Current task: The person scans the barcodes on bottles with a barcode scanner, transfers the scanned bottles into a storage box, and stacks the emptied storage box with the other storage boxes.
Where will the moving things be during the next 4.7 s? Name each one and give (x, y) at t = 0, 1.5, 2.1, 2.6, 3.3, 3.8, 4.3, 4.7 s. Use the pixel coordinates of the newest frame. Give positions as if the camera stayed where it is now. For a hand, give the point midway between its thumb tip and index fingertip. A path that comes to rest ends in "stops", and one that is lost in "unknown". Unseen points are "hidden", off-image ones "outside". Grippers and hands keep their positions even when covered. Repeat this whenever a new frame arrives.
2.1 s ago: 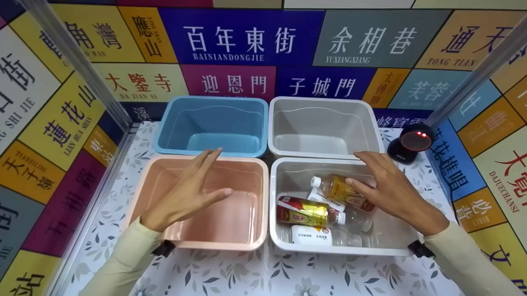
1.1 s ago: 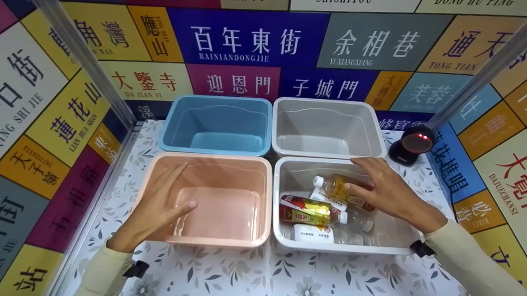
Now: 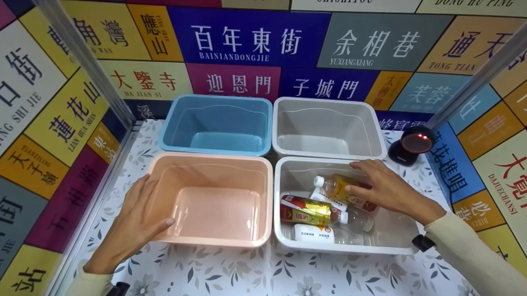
tea bottle with red and gold label: (348, 192) (348, 192) (343, 191) (341, 194) (349, 186) (357, 184) (368, 173) (384, 161)
left hand: (171, 194) (161, 205) stops
right hand: (352, 173) (343, 183) (341, 186) (340, 188) (345, 181) (355, 179) (365, 158) (383, 140)

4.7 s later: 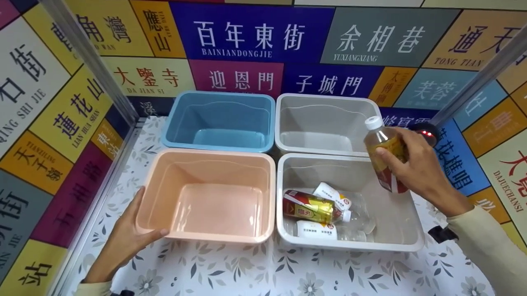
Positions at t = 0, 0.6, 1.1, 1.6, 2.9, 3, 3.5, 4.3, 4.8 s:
tea bottle with red and gold label: (388, 157) (410, 144) (432, 138) (438, 141) (429, 163) (430, 164) (434, 169) (438, 170) (442, 169)
right hand: (387, 137) (423, 126) (450, 119) (455, 124) (447, 151) (443, 153) (448, 155) (456, 156) (466, 159)

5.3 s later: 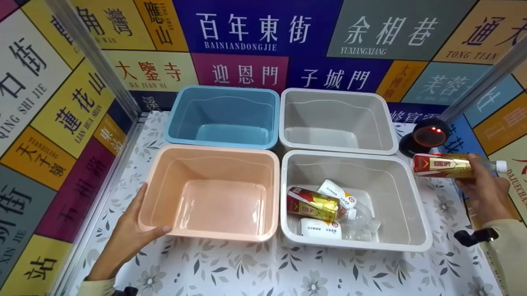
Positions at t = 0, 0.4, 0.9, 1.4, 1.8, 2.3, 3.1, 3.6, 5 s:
tea bottle with red and gold label: (455, 166) (453, 162) (453, 154) (451, 147) (455, 143) (454, 138) (443, 132) (431, 129) (410, 119)
right hand: (480, 158) (479, 153) (476, 142) (474, 135) (477, 129) (477, 125) (465, 119) (454, 118) (429, 106)

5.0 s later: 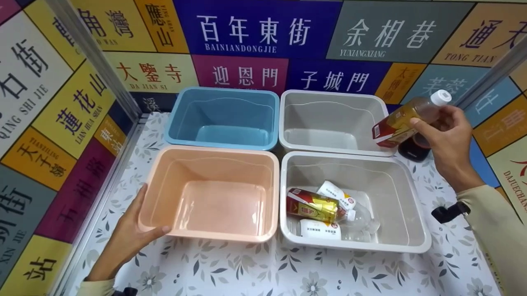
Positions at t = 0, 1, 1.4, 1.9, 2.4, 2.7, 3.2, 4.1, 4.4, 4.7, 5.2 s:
tea bottle with red and gold label: (408, 121) (390, 118) (385, 118) (376, 118) (367, 120) (362, 126) (353, 134) (343, 137) (341, 139) (340, 139) (313, 140)
right hand: (427, 108) (406, 104) (399, 104) (387, 104) (375, 106) (367, 112) (355, 123) (346, 133) stops

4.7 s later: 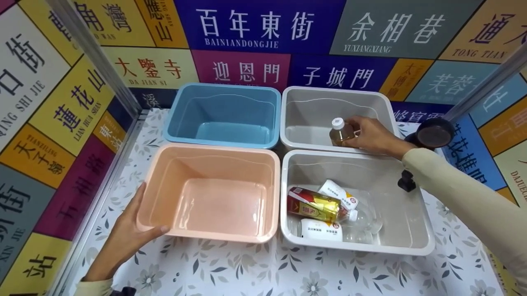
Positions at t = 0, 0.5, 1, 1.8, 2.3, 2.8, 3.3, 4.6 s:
tea bottle with red and gold label: (343, 137) (316, 139) stops
right hand: (347, 130) (347, 130) (338, 136) (324, 162) (322, 179) (326, 187) (331, 195) (334, 201)

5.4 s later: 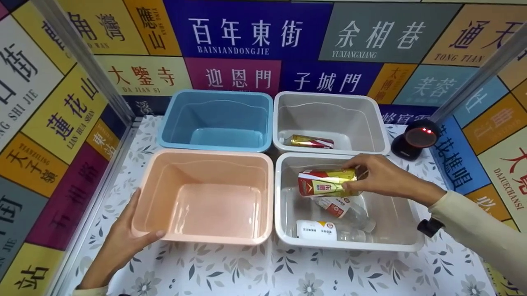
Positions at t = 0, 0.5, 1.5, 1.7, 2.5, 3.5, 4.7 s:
tea bottle with red and gold label: (333, 183) (348, 174) (385, 154) (394, 151) (421, 147) (439, 154) (436, 169)
right hand: (347, 176) (363, 166) (402, 146) (410, 143) (442, 138) (463, 145) (458, 158)

